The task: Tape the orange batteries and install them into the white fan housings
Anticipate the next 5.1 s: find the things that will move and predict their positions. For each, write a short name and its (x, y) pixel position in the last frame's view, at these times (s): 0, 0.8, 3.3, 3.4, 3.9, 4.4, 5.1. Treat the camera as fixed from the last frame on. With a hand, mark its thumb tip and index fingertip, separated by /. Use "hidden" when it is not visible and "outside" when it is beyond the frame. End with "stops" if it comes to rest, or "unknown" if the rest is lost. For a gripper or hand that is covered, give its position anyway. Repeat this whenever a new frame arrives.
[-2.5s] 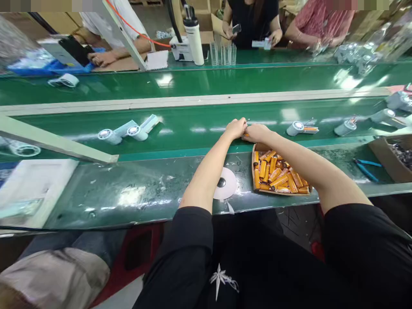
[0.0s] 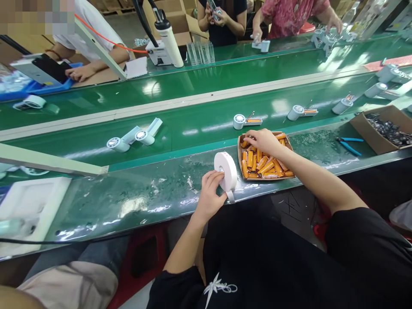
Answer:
white tape roll: (225, 171) (227, 176) (206, 173) stops
white fan housing: (148, 134) (148, 134) (181, 125) (177, 122) (211, 122) (221, 122) (234, 123)
orange battery: (245, 142) (255, 176) (292, 130) (285, 130) (300, 132) (237, 115) (243, 121)
left hand: (224, 187)/(225, 176) (221, 190)/(233, 178) (183, 130)/(180, 128) (178, 127)/(177, 127) (205, 129)/(209, 127) unknown
right hand: (245, 139)/(247, 139) (245, 168)/(247, 166) (292, 145)/(308, 125) (286, 144)/(300, 128) (291, 143)/(309, 128) (238, 123)/(235, 114) (234, 130)/(234, 125)

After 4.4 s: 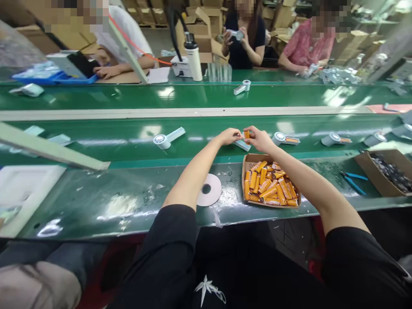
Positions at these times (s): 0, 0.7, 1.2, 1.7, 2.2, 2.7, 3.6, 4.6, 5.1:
white tape roll: (209, 189) (209, 189) (206, 190) (215, 194) (221, 198) (231, 203) (235, 215) (209, 191) (209, 191)
white fan housing: (229, 139) (241, 141) (267, 142) stops
orange battery: (247, 135) (259, 140) (275, 146) stops
orange battery: hidden hidden hidden hidden (248, 188) (262, 195) (274, 193) (235, 232) (237, 215)
right hand: (247, 141)/(244, 132) (241, 147)/(242, 142) (276, 185)/(271, 183) (221, 242)/(228, 251) (245, 187)/(245, 180) (269, 199)/(274, 200) (279, 193)/(276, 181) (232, 240)/(225, 230) (236, 221)/(234, 208)

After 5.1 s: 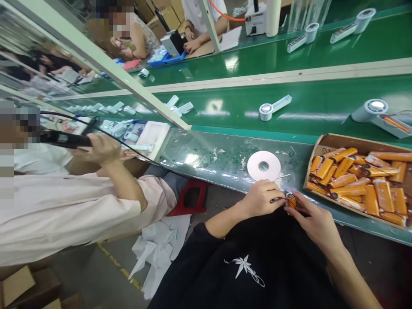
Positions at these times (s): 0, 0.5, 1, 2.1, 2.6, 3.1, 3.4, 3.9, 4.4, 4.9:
white tape roll: (264, 167) (264, 167) (264, 167) (264, 167) (264, 167) (264, 167) (264, 167) (264, 167) (264, 167) (274, 161)
white fan housing: (272, 108) (272, 108) (285, 107) (303, 117) (308, 119) (314, 118) (317, 122) (317, 121) (333, 119) (333, 119)
orange battery: (290, 201) (330, 204) (403, 209) (315, 111) (317, 119) (323, 117) (326, 122) (324, 122) (350, 126) (350, 126)
left hand: (287, 202)/(283, 202) (295, 207)/(285, 208) (286, 117)/(285, 113) (303, 108)/(301, 114) (305, 122)/(308, 122) (309, 122)/(308, 123) (309, 125)/(309, 127) (323, 106)/(322, 113) (298, 150)/(302, 141) (271, 177)/(276, 167)
right hand: (288, 206)/(287, 193) (292, 205)/(282, 199) outside (309, 116)/(308, 108) (313, 123)/(311, 118) (320, 121)/(317, 117) (323, 125)/(318, 121) (319, 127)/(317, 122) (379, 152)/(371, 146) (311, 218)/(304, 207)

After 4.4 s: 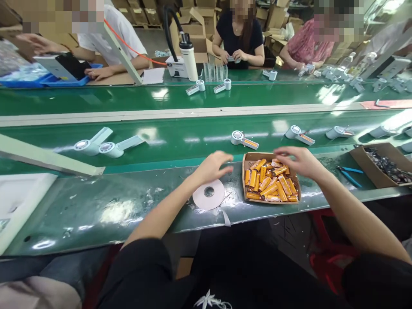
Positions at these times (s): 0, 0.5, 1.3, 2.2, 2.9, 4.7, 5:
white tape roll: (209, 193) (214, 182) (221, 192) (231, 199) (237, 201) (209, 193) (209, 193)
white fan housing: (118, 148) (118, 148) (118, 148) (118, 148) (118, 148) (166, 140) (211, 142)
orange battery: hidden hidden (273, 191) (288, 196) (283, 195) hidden (283, 158)
left hand: (232, 166)/(234, 158) (216, 198)/(218, 188) (221, 209)/(223, 199) (230, 213)/(235, 206) (233, 214)/(244, 207) (168, 136)/(165, 140) (207, 146)/(207, 148)
right hand: (273, 158)/(270, 155) (252, 223)/(247, 215) (270, 194)/(263, 194) (286, 193)/(277, 188) (282, 189)/(274, 187) unknown

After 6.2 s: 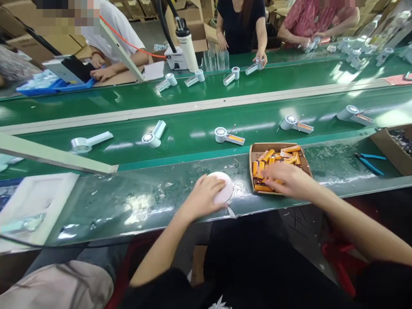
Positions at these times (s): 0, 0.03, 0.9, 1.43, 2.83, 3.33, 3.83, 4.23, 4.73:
white tape roll: (220, 187) (217, 188) (222, 186) (230, 191) (240, 179) (219, 182) stops
white fan housing: (227, 136) (227, 136) (227, 136) (227, 136) (227, 136) (227, 136) (265, 130) (266, 132) (265, 128)
orange battery: (236, 139) (236, 139) (236, 139) (236, 139) (236, 139) (236, 139) (269, 135) (272, 134) (274, 129)
orange battery: hidden hidden hidden (263, 166) (272, 176) (348, 160) (306, 167) (301, 164) (288, 171)
left hand: (226, 193)/(227, 177) (223, 204)/(225, 186) (226, 202)/(224, 190) (231, 209)/(231, 196) (236, 196)/(249, 186) (221, 202)/(223, 188) (261, 137)/(262, 136) (260, 140)/(262, 139) (234, 126)/(234, 117)
right hand: (264, 179)/(257, 176) (272, 190)/(265, 189) (258, 181)/(254, 170) (261, 171)/(261, 169) (265, 190)/(262, 174) (339, 163)/(346, 154) (299, 169)/(314, 164) (294, 168)/(309, 165) (284, 180)/(298, 169)

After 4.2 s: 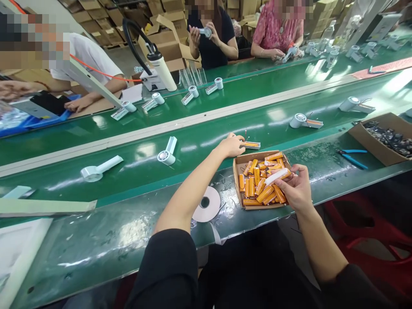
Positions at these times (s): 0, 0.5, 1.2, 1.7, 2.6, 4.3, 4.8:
white tape roll: (205, 203) (205, 203) (205, 203) (205, 203) (205, 203) (225, 209) (229, 207)
white fan housing: (168, 153) (168, 153) (191, 153) (200, 149) (213, 142) stops
orange battery: (279, 176) (267, 185) (251, 173) (202, 140) hidden (218, 159) (218, 159)
left hand: (244, 149)/(247, 148) (215, 140)/(214, 131) (193, 156)/(192, 157) (196, 146)/(197, 146) (210, 174)/(207, 170) (225, 224)/(228, 216) (225, 222)/(234, 211)
right hand: (275, 179)/(291, 172) (267, 192)/(280, 178) (251, 181)/(258, 162) (203, 145)/(199, 139) (236, 172)/(235, 173) (253, 195)/(253, 190) (250, 201)/(247, 193)

